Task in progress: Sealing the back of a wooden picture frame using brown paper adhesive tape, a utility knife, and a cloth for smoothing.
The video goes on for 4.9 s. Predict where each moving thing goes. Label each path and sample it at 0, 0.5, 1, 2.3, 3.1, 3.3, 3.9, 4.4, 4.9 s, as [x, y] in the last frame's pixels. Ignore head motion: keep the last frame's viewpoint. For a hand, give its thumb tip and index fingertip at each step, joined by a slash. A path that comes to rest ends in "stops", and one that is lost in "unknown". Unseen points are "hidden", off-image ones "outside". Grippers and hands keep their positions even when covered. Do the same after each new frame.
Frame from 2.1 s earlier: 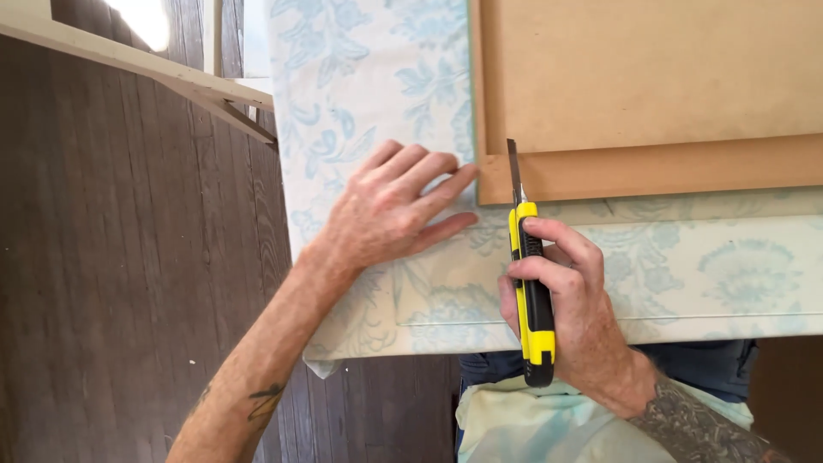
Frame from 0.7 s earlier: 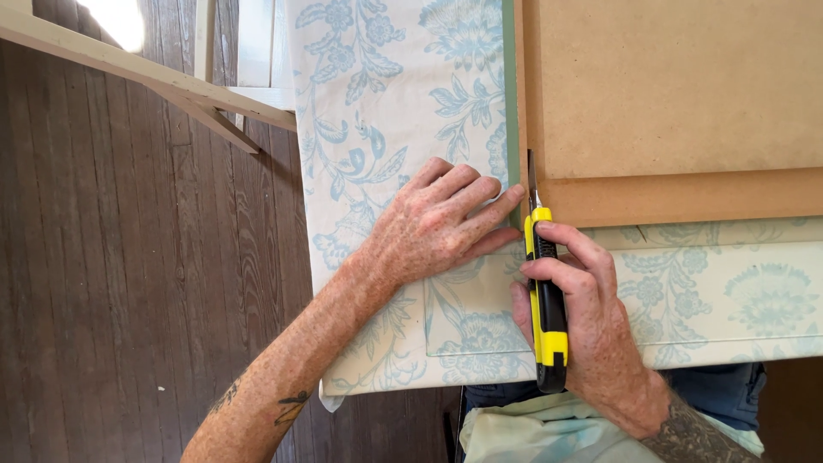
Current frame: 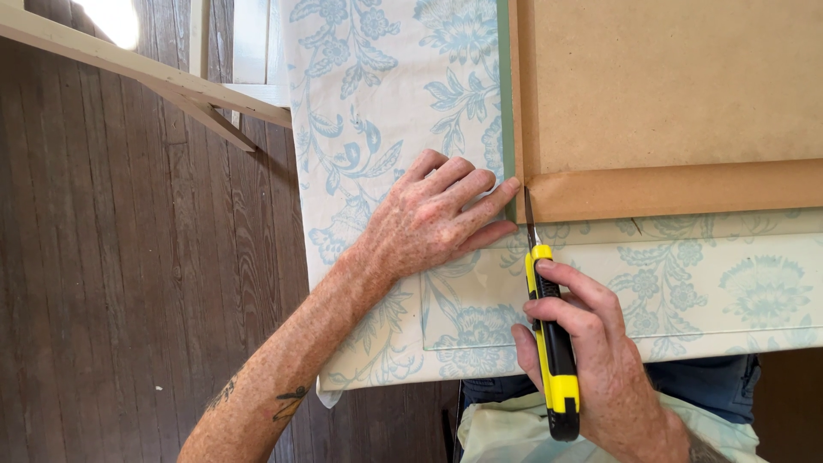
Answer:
yellow and black utility knife: [550, 328] [716, 361] outside outside outside outside outside outside hidden
left hand: [520, 219]/[513, 180] [518, 213]/[504, 186] [500, 234]/[502, 219] [533, 229]/[521, 226] [531, 230]/[526, 220] [529, 231]/[525, 221] [527, 229]/[524, 219] [534, 224]/[527, 222] [509, 241]/[501, 244]
right hand: [517, 330]/[535, 300] [688, 339]/[696, 265] outside outside outside outside outside [804, 213]/[809, 200] [669, 216]/[672, 213]

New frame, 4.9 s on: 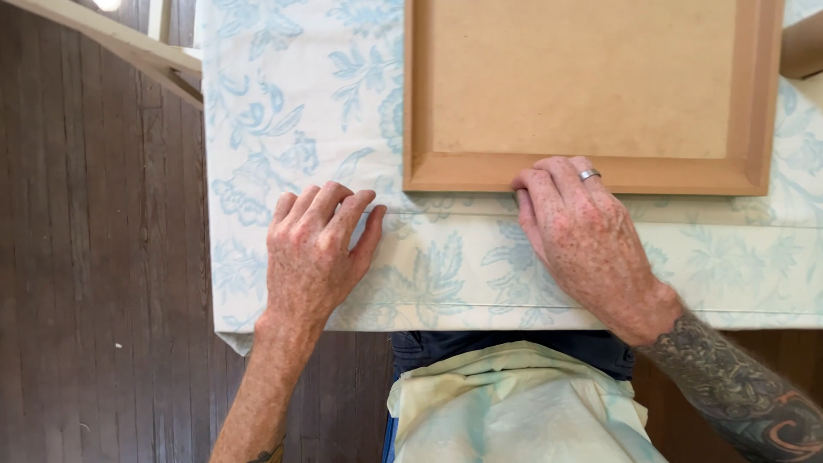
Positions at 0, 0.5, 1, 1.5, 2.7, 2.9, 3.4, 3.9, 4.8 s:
left hand: [378, 202]/[368, 203] [349, 225]/[338, 226] [352, 228]/[340, 225] [416, 195]/[417, 187] [424, 194]/[420, 183] [408, 205]/[411, 192] [384, 188]/[400, 194] [386, 193]/[402, 201] [406, 206]/[396, 202]
right hand: [523, 190]/[524, 187] [426, 187]/[424, 180] [446, 191]/[441, 178] [467, 188]/[469, 180] [659, 214]/[659, 195] [592, 211]/[591, 199] [454, 209]/[447, 187] [515, 218]/[501, 192] [721, 227]/[736, 201]

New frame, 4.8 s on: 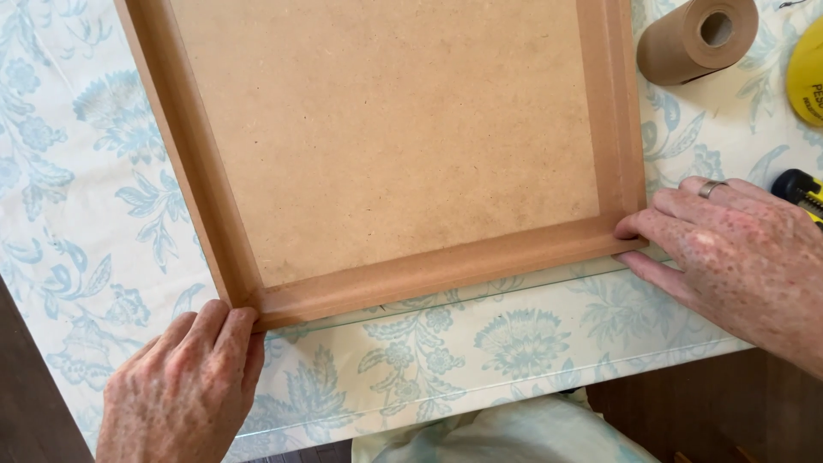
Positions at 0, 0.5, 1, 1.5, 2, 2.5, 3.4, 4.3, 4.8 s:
left hand: [255, 329]/[239, 330] [257, 325]/[246, 331] [249, 324]/[256, 315] [219, 314]/[241, 315] [230, 331]/[220, 322] [243, 319]/[238, 322] [272, 322]/[254, 317] [269, 320]/[253, 319] [261, 328]/[254, 306]
right hand: [620, 262]/[632, 229] [580, 287]/[554, 248] [478, 307]/[428, 261] [368, 325]/[324, 286] [305, 335]/[252, 305] [328, 323]/[280, 307] [562, 293]/[496, 252] [645, 261]/[633, 225] outside

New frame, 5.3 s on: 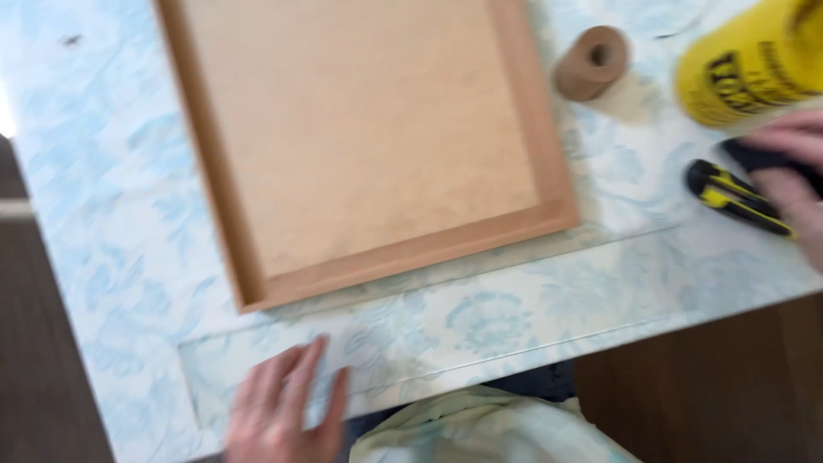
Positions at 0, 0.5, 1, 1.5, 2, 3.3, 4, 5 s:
black cloth: [772, 157] [386, 210] [258, 226] [203, 246] [228, 268] [222, 221] [216, 269] [217, 231]
left hand: [342, 361]/[321, 336] [368, 338]/[329, 304] [355, 336]/[332, 302] [352, 336]/[340, 302] [358, 334]/[344, 304] [367, 336]/[331, 297] [367, 335]/[328, 294] [351, 333]/[333, 296]
right hand: [751, 164]/[739, 143] [431, 248]/[394, 258] [292, 278]/[295, 283] [227, 294]/[240, 293] [253, 293]/[250, 283] [240, 256]/[226, 250] [245, 289]/[241, 293] [237, 289]/[237, 289]

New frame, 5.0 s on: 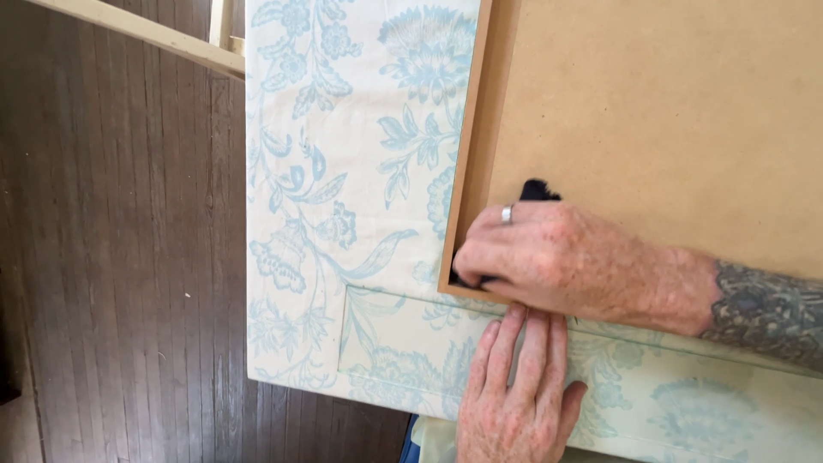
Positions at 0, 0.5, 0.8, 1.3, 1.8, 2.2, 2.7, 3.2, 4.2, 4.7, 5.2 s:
black cloth: [514, 221] [530, 197] [617, 212] outside outside outside outside [819, 266] [809, 266] outside outside
left hand: [581, 384]/[558, 322] [577, 379]/[554, 325] [608, 398]/[554, 323] [608, 404]/[551, 316] [600, 395]/[548, 314] [615, 378]/[604, 336] outside outside outside outside [736, 427]/[757, 367]
right hand: [465, 275]/[468, 277] [501, 293]/[505, 298] [600, 289]/[586, 312] outside/[816, 347] outside outside outside outside outside outside outside

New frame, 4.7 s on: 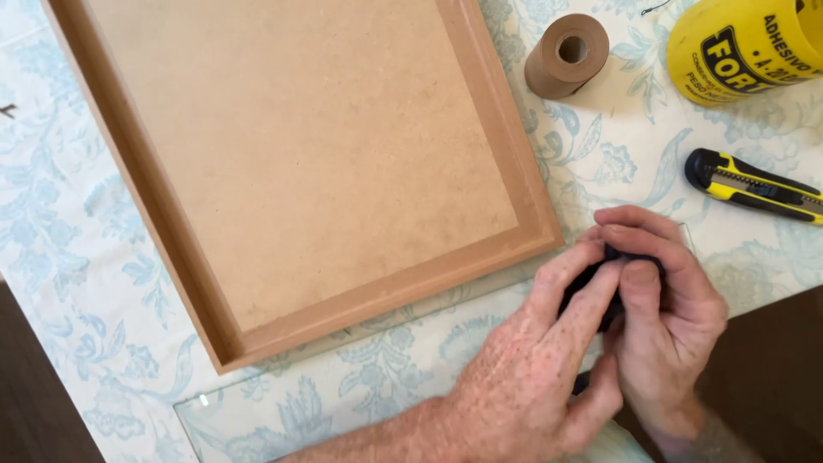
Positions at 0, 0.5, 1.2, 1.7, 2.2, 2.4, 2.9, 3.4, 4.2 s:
black cloth: [611, 296] [579, 230] [566, 220] [573, 271] [516, 289] [416, 320] [226, 372] [230, 393] [193, 312]
left hand: [610, 365]/[619, 262] [465, 355]/[428, 309] [450, 347]/[416, 307] [302, 376]/[247, 350] [249, 390]/[209, 374] [253, 387]/[210, 368] [213, 413]/[187, 389] [222, 416]/[185, 395] [218, 417]/[187, 404]
right hand: [635, 259]/[610, 233] [563, 254]/[541, 230] [602, 218]/[535, 219] [553, 265]/[532, 247] [494, 279]/[482, 265] [396, 316]/[386, 304] [218, 385]/[210, 380] [206, 391]/[197, 385] [170, 316]/[156, 310]

